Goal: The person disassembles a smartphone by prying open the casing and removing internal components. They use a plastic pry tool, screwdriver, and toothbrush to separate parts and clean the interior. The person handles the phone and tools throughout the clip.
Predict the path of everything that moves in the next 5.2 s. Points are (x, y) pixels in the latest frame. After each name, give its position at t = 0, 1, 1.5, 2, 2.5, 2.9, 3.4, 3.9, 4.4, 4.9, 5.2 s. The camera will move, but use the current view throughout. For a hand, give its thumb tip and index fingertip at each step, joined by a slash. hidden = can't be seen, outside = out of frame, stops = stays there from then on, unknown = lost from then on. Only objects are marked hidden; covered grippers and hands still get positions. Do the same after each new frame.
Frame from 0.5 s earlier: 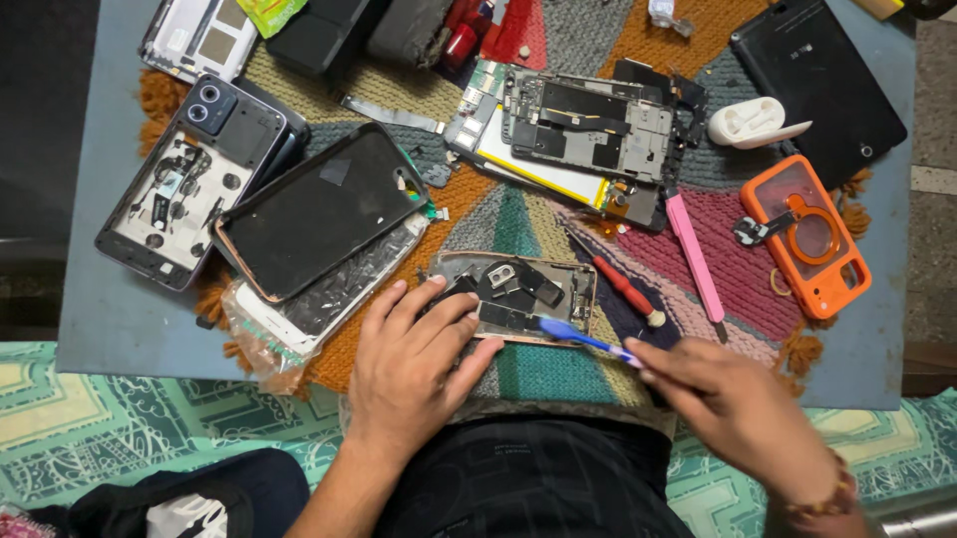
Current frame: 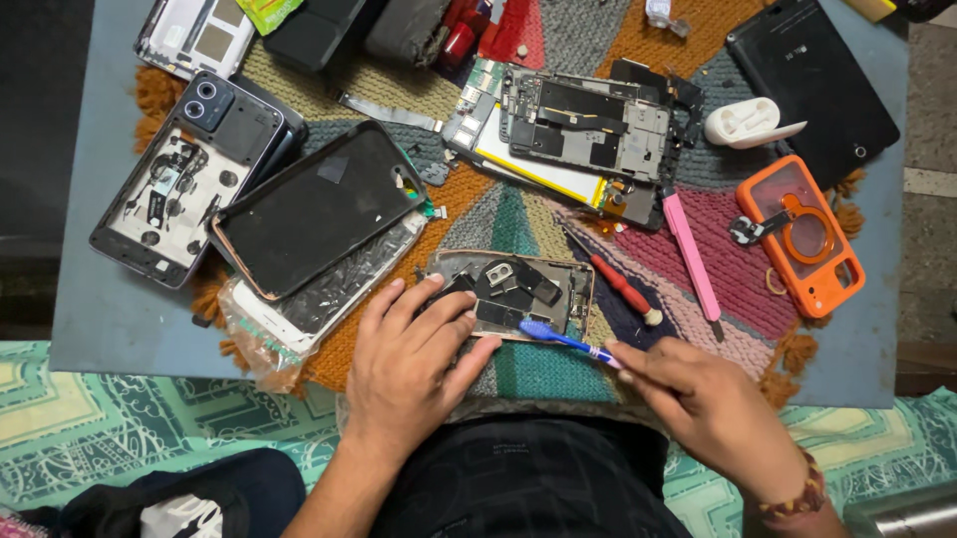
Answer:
blue and pink toothbrush: (607, 357) (625, 356) (624, 361) (602, 357) (693, 291) (680, 264) (700, 247) stops
red screwdriver with white cap: (618, 282) (618, 282) (618, 282) (618, 282) (618, 282) (618, 282) (618, 282) (618, 282) (618, 281) (651, 312) (660, 317)
left hand: (491, 343)/(471, 321) (493, 345)/(472, 321) (492, 345)/(471, 323) (491, 345)/(471, 323) (493, 345)/(472, 320) (492, 343)/(474, 313) (492, 341)/(476, 313) (491, 342)/(475, 313) (492, 341)/(476, 312) (495, 346)/(490, 312) (492, 345)/(490, 313)
right hand: (643, 387)/(619, 346) (647, 385)/(624, 342) (649, 388)/(621, 341) (631, 385)/(606, 341) (708, 334)/(713, 290) (693, 302)/(710, 271) (712, 291)/(733, 266) (697, 288)/(715, 266) (625, 319)/(642, 280) (652, 332)/(679, 331) (639, 309)/(658, 308)

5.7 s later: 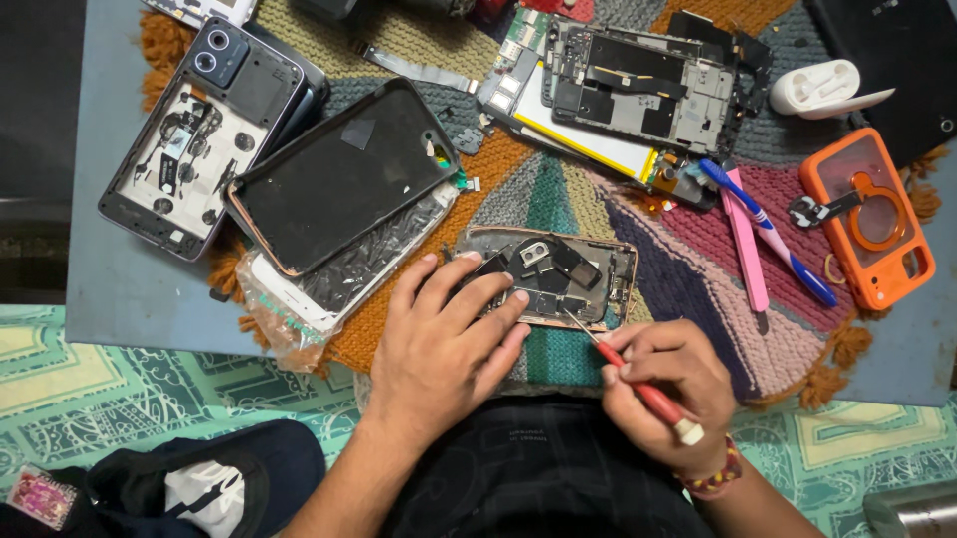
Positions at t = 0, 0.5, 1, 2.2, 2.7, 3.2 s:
red screwdriver with white cap: (636, 381) (627, 382) (609, 391) (601, 393) (588, 386) (586, 383)
right hand: (607, 372)/(628, 372) (595, 373)/(618, 375) (576, 386)/(597, 389) (567, 392)/(578, 398) (559, 389)/(561, 392) (557, 392)/(553, 389)

